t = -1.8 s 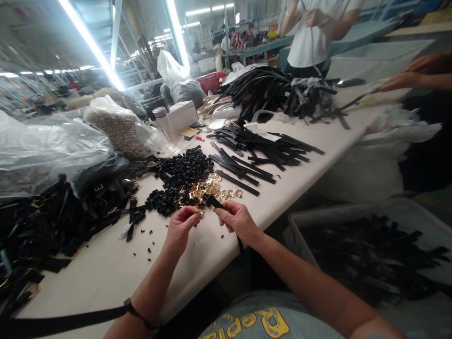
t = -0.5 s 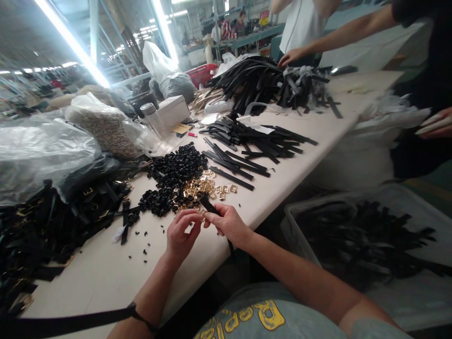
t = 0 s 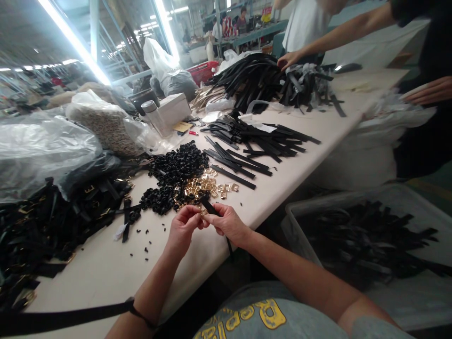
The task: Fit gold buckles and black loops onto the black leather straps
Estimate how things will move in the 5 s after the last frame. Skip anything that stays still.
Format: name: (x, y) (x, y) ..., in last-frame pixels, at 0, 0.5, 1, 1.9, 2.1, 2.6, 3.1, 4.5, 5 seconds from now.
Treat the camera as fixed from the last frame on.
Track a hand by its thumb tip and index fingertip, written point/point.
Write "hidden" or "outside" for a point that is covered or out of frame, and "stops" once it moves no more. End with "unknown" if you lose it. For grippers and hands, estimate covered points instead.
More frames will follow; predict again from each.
black leather strap: (220, 220) (219, 219) (221, 218) (215, 221) (215, 220) (214, 221) (211, 219) (206, 215) (209, 218)
gold buckle: (203, 215) (201, 214) (203, 215) (195, 211) (195, 209) (202, 217) (201, 215) (199, 212) (201, 219)
left hand: (202, 213)/(199, 213) (201, 215)/(200, 212) (200, 214)/(199, 212) (194, 209)/(194, 205) (194, 209)/(198, 203) (202, 215)/(203, 209) (201, 217)/(198, 215) (199, 213)/(191, 213) (198, 218)/(197, 209)
right hand: (202, 216)/(204, 217) (201, 214)/(202, 218) (201, 215)/(204, 214) (204, 219)/(203, 222) (204, 218)/(204, 222) (206, 221)/(205, 226) (202, 218)/(204, 224) (201, 216)/(205, 223) (203, 218)/(209, 224)

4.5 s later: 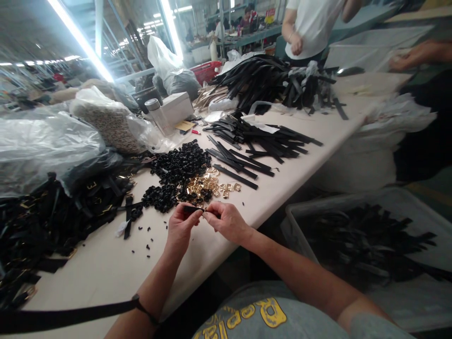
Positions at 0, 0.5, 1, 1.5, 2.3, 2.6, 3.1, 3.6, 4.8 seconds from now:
black leather strap: (209, 214) (212, 217) (210, 215) (200, 199) (182, 203) (184, 198) (181, 196) (196, 207) (186, 200)
gold buckle: (202, 211) (204, 217) (206, 218) (198, 208) (183, 204) (187, 206) (184, 203) (196, 211) (199, 211)
left hand: (202, 212)/(194, 211) (202, 217)/(200, 208) (205, 219)/(204, 219) (198, 210)/(195, 212) (181, 208)/(180, 208) (186, 210)/(184, 211) (181, 208)/(179, 209) (193, 213)/(192, 212) (183, 205)/(191, 202)
right hand: (204, 215)/(208, 222) (206, 217)/(212, 223) (207, 214)/(213, 216) (209, 209)/(210, 211) (198, 213)/(201, 184) (197, 213)/(202, 181) (199, 220)/(208, 181) (192, 219)/(189, 200) (198, 211)/(199, 219)

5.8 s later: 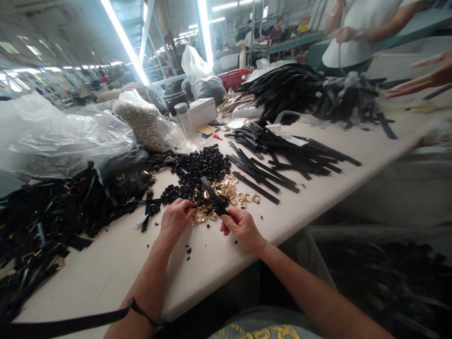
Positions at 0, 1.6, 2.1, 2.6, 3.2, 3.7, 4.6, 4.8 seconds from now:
black leather strap: (218, 202) (203, 198) (209, 212) (213, 208) (213, 207) (214, 209) (213, 205) (213, 204)
small black loop: (193, 207) hidden hidden (211, 217) (211, 216) (212, 217) stops
left hand: (194, 210)/(194, 209) (204, 215)/(200, 210) (210, 231)/(208, 225) (210, 219)/(211, 215) (211, 215)/(207, 213) (215, 218)/(208, 213) (212, 215)/(211, 213) (213, 215)/(212, 212)
right hand: (221, 216)/(224, 223) (210, 214)/(211, 220) (216, 225)/(217, 229) (216, 218)/(220, 226) (217, 216)/(221, 223) (219, 216)/(225, 223) (218, 216)/(221, 222) (219, 214)/(222, 220)

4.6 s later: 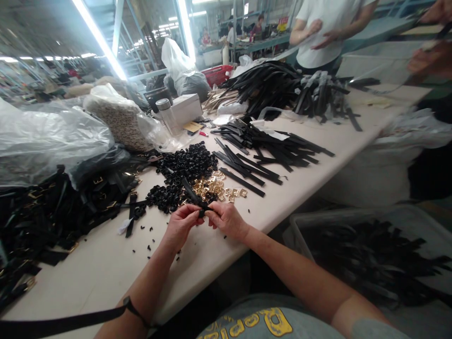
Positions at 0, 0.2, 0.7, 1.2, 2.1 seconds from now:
right hand: (206, 213)/(209, 218) (207, 211)/(210, 217) (205, 214)/(198, 214) (204, 217)/(199, 216) (206, 214)/(206, 220)

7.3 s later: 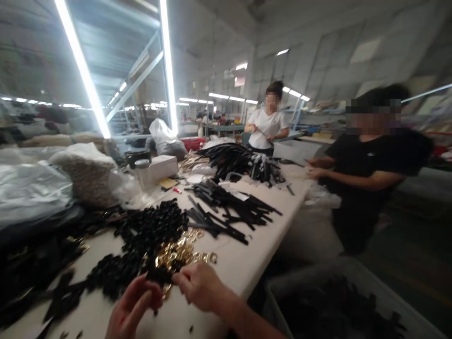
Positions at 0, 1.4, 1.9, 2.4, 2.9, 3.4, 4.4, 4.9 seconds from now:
black leather strap: (169, 278) (191, 295) (187, 295) (197, 294) (199, 292) (199, 292) (194, 289) (191, 293)
small black loop: hidden hidden hidden (60, 305) (60, 305) (66, 301) (157, 288) (157, 293)
black strap with white tag: hidden (46, 314) (46, 314) (46, 314) (24, 314) (22, 321) stops
right hand: (170, 276)/(181, 296) (175, 289)/(176, 292) (167, 296)/(166, 290) (166, 297)/(167, 301) (169, 294)/(166, 296) (167, 294)/(165, 296) (168, 291)/(165, 291) (162, 299)/(159, 298)

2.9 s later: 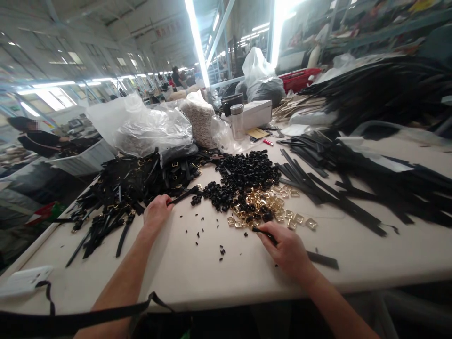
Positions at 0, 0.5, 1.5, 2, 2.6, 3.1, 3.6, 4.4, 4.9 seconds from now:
black leather strap: (294, 250) (294, 250) (289, 244) (285, 245) (285, 249) (284, 248) (285, 248) (284, 248) (280, 249)
small black loop: (195, 202) (197, 200) (255, 224) (254, 228) (255, 236) (254, 234) (256, 231) (254, 233) (257, 236)
left hand: (176, 206)/(176, 205) (194, 204)/(194, 203) (250, 223)/(245, 228) (251, 229)/(246, 225) (252, 233)/(248, 230) (251, 231)/(245, 227) (250, 232)/(248, 227) (253, 233)/(248, 230) (255, 239)/(253, 237)
right hand: (261, 233)/(258, 233) (260, 232)/(257, 232) (261, 230)/(258, 229) (256, 233)/(253, 231) (254, 235)/(256, 240) (252, 240)/(253, 235) (257, 237)/(256, 238) (253, 236)/(252, 233) (249, 243)/(248, 225)

